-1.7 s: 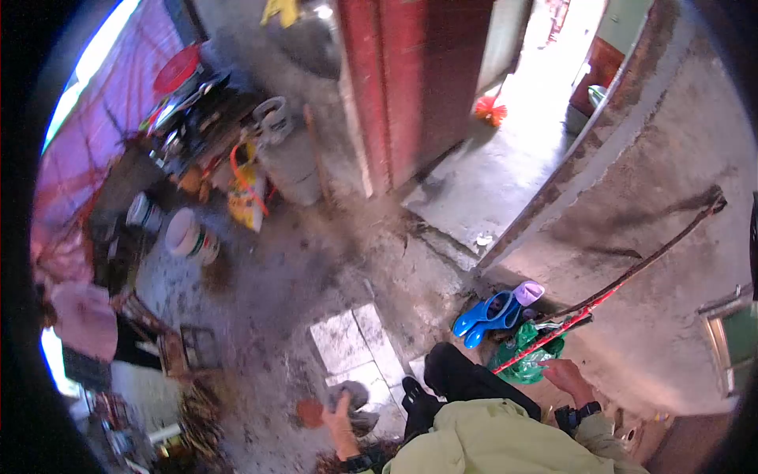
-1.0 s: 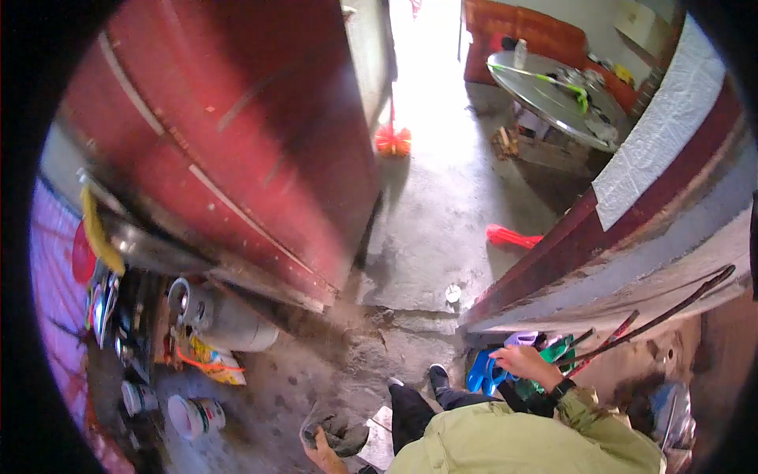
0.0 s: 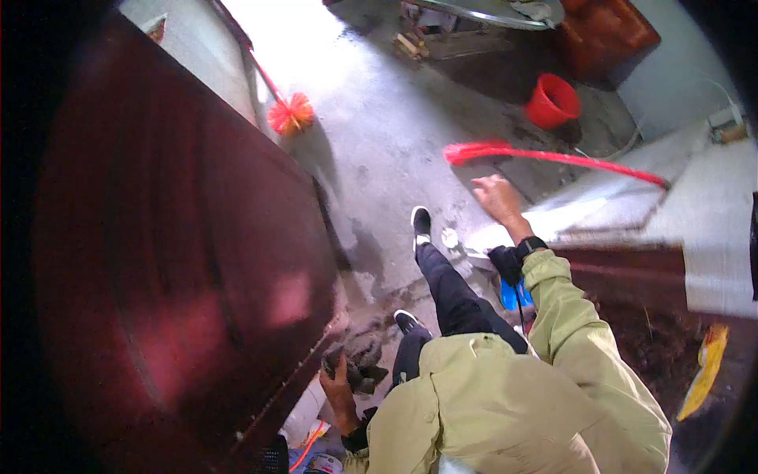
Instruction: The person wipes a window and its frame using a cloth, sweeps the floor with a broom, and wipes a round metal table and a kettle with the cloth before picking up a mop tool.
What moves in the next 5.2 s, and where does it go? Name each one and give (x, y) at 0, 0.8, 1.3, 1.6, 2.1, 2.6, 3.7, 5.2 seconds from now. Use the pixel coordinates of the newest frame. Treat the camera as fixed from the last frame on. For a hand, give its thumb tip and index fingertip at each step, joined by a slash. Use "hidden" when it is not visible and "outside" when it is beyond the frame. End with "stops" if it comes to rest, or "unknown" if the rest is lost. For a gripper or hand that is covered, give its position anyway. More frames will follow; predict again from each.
dark grey cloth: (359, 360) (345, 162) (328, 135) (286, 122) (275, 101) (284, 105) (337, 114) (385, 55)
red broom: (545, 155) (514, 138) (388, 53) (326, 52) (351, 87) (350, 88) (439, 212) (547, 127)
left hand: (341, 353)/(335, 346) (330, 168)/(329, 170) (313, 134)/(314, 139) (279, 126)/(280, 133) (268, 101)/(269, 108) (282, 103)/(282, 109) (325, 98)/(328, 105) (378, 42)/(376, 48)
right hand: (477, 193)/(475, 184) (572, 173)/(576, 186) (456, 94)/(456, 95) (354, 77)/(358, 76) (404, 117)/(408, 111) (401, 119)/(407, 117) (458, 320)/(458, 323) (533, 149)/(523, 156)

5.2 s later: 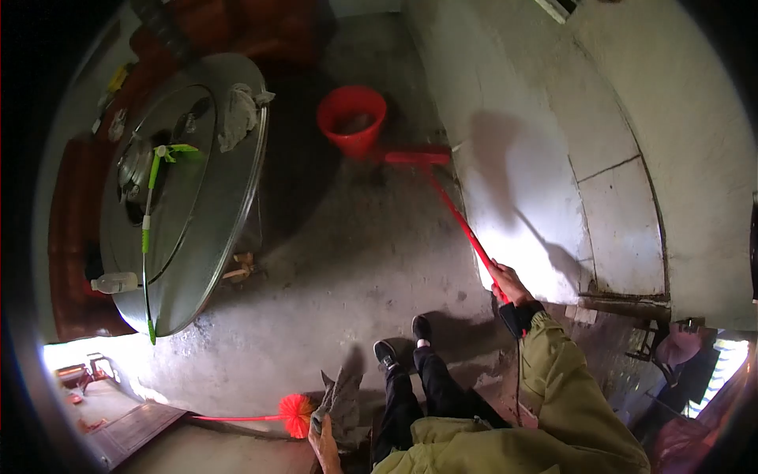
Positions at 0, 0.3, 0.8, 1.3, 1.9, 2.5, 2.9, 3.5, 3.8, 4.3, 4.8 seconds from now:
dark grey cloth: (340, 403) (347, 402) (315, 408) (330, 459) (421, 417) (416, 452) (413, 469) (425, 452) (410, 444) (346, 377) (405, 324)
red broom: (456, 213) (462, 274) (470, 355) (355, 350) (536, 373) (576, 380) (508, 394) (561, 378) (560, 384) (485, 385) (463, 436)
left hand: (325, 413)/(326, 408) (330, 405)/(330, 401) (302, 426)/(303, 420) (312, 459)/(312, 451) (400, 430)/(395, 423) (402, 455)/(394, 445) (397, 472)/(392, 462) (408, 463)/(401, 453) (391, 453)/(383, 442) (341, 355)/(333, 347) (405, 314)/(401, 304)
right hand: (491, 265)/(488, 274) (506, 353)/(503, 346) (536, 429)/(537, 419) (422, 376)/(419, 365) (584, 407)/(583, 399) (617, 422)/(618, 414) (573, 416)/(570, 406) (603, 411)/(604, 403) (606, 422)/(605, 418) (503, 471)/(497, 463) outside

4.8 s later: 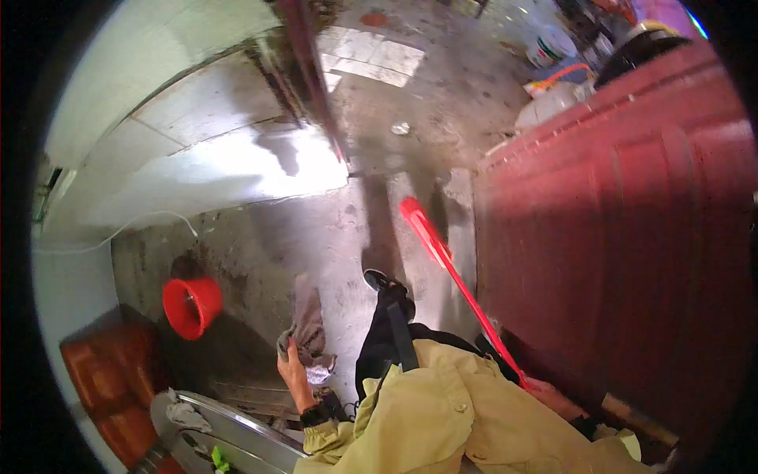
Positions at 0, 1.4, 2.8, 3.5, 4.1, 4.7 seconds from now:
dark grey cloth: (307, 332) (233, 234) (297, 282) (349, 423) (279, 419) (205, 417)
red broom: (456, 278) (436, 206) (423, 146) (311, 209) (234, 220) (237, 198)
left hand: (290, 338)/(290, 332) (215, 218)/(218, 220) (282, 287)/(283, 293) (334, 431)/(335, 426) (269, 424)/(270, 424) (193, 418)/(195, 423)
right hand: (518, 382)/(515, 384) (439, 211)/(440, 219) (453, 80)/(446, 104) (232, 176)/(260, 215) (142, 201)/(158, 218) (175, 141)/(171, 151)

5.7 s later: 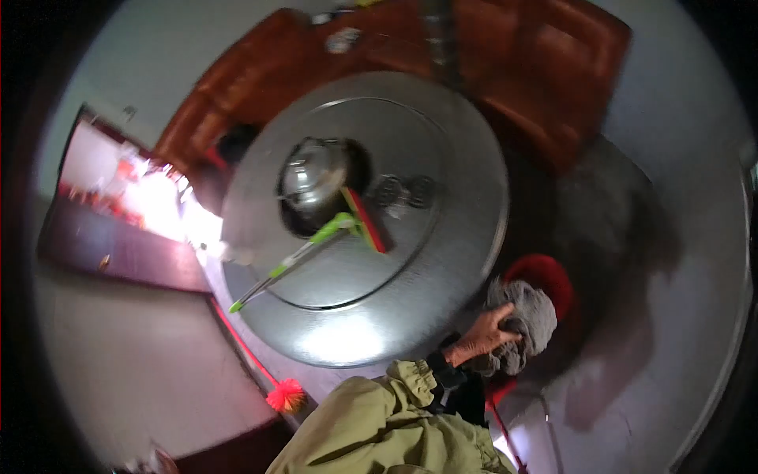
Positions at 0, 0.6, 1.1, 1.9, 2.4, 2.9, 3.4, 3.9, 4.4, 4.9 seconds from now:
dark grey cloth: (497, 344) (525, 364) (553, 334) (560, 316) (558, 328) (479, 351) (466, 383) (465, 377) (475, 368) (489, 390)
crumpled light grey rag: (531, 313) (531, 345) (545, 312) (522, 286) stops
left hand: (517, 335)/(511, 303) (531, 363)/(530, 336) (562, 323)/(545, 308) (561, 285)/(554, 282) (555, 319)/(557, 309) (451, 293)/(450, 298) (383, 185)/(382, 165) (384, 200)/(389, 182) (408, 189)/(412, 179) (400, 194)/(401, 179)
right hand: (526, 464)/(516, 466) (548, 382)/(537, 381) (561, 343)/(549, 339) (575, 321)/(565, 322) (581, 327)/(568, 323) (510, 338)/(498, 330) (495, 387)/(492, 384) (494, 380)/(489, 379) (493, 380)/(483, 381) (500, 393)/(488, 394)

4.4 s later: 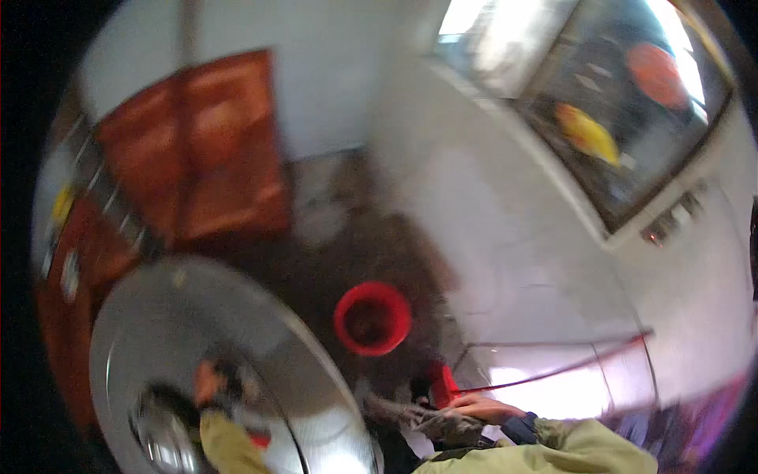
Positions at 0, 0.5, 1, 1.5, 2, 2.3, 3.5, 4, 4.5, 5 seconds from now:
dark grey cloth: (429, 421) (457, 415) (467, 409) (497, 377) (529, 393) (540, 389) (533, 391) (525, 395) (535, 398) (515, 362)
black mosquito coils with clear wrapper: (232, 379) (235, 384) (242, 408) (327, 404) (405, 333) (520, 230) (573, 208) (574, 209) (574, 209) hidden
left hand: (223, 375)/(216, 362) (224, 386)/(210, 372) (243, 416)/(237, 402) (319, 415)/(306, 407) (411, 329)/(396, 317) (536, 219)/(526, 211) (579, 174)/(564, 177) (570, 170)/(555, 175) (538, 191)/(543, 189) (372, 333)/(369, 337)
right hand: (450, 410)/(445, 417) (465, 407)/(460, 415) (490, 390)/(484, 395) (511, 376)/(505, 365) (543, 382)/(540, 386) (546, 386)/(542, 391) (545, 396)/(536, 399) (541, 403)/(533, 406) (544, 392)/(535, 395) (529, 346)/(522, 347)

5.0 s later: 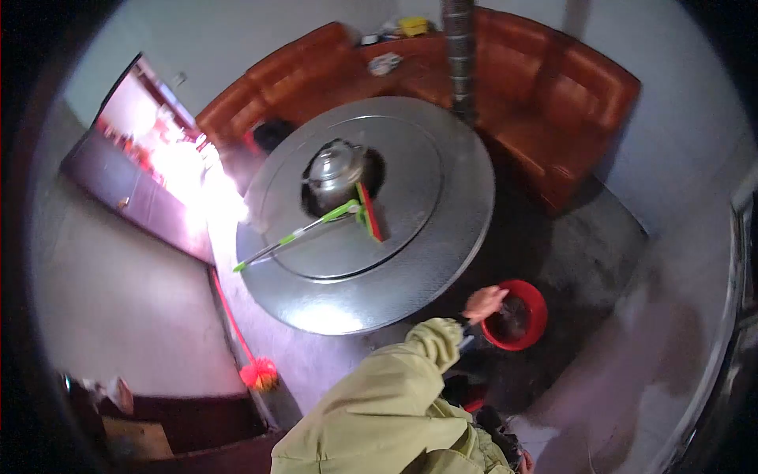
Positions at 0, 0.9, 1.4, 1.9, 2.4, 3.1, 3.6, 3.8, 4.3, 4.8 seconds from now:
dark grey cloth: (505, 443) (408, 354) (332, 299) (224, 324) (190, 360) (191, 242) (220, 126) (268, 105) (306, 140) (244, 189)
left hand: (505, 293)/(501, 295) (302, 266)/(303, 267) (327, 333)/(337, 298) (213, 331)/(212, 319) (187, 362)/(192, 360) (185, 240)/(189, 235) (217, 125)/(224, 118) (265, 107)/(269, 98) (300, 150)/(311, 135) (237, 190)/(247, 186)
right hand: (524, 451)/(521, 446) (439, 347)/(447, 340) (335, 281)/(339, 268) (325, 322)/(329, 313) (244, 299)/(252, 305) (258, 276)/(258, 285) (272, 336)/(274, 340) (246, 330)/(247, 333) (216, 279)/(217, 283) (218, 261)/(222, 266)

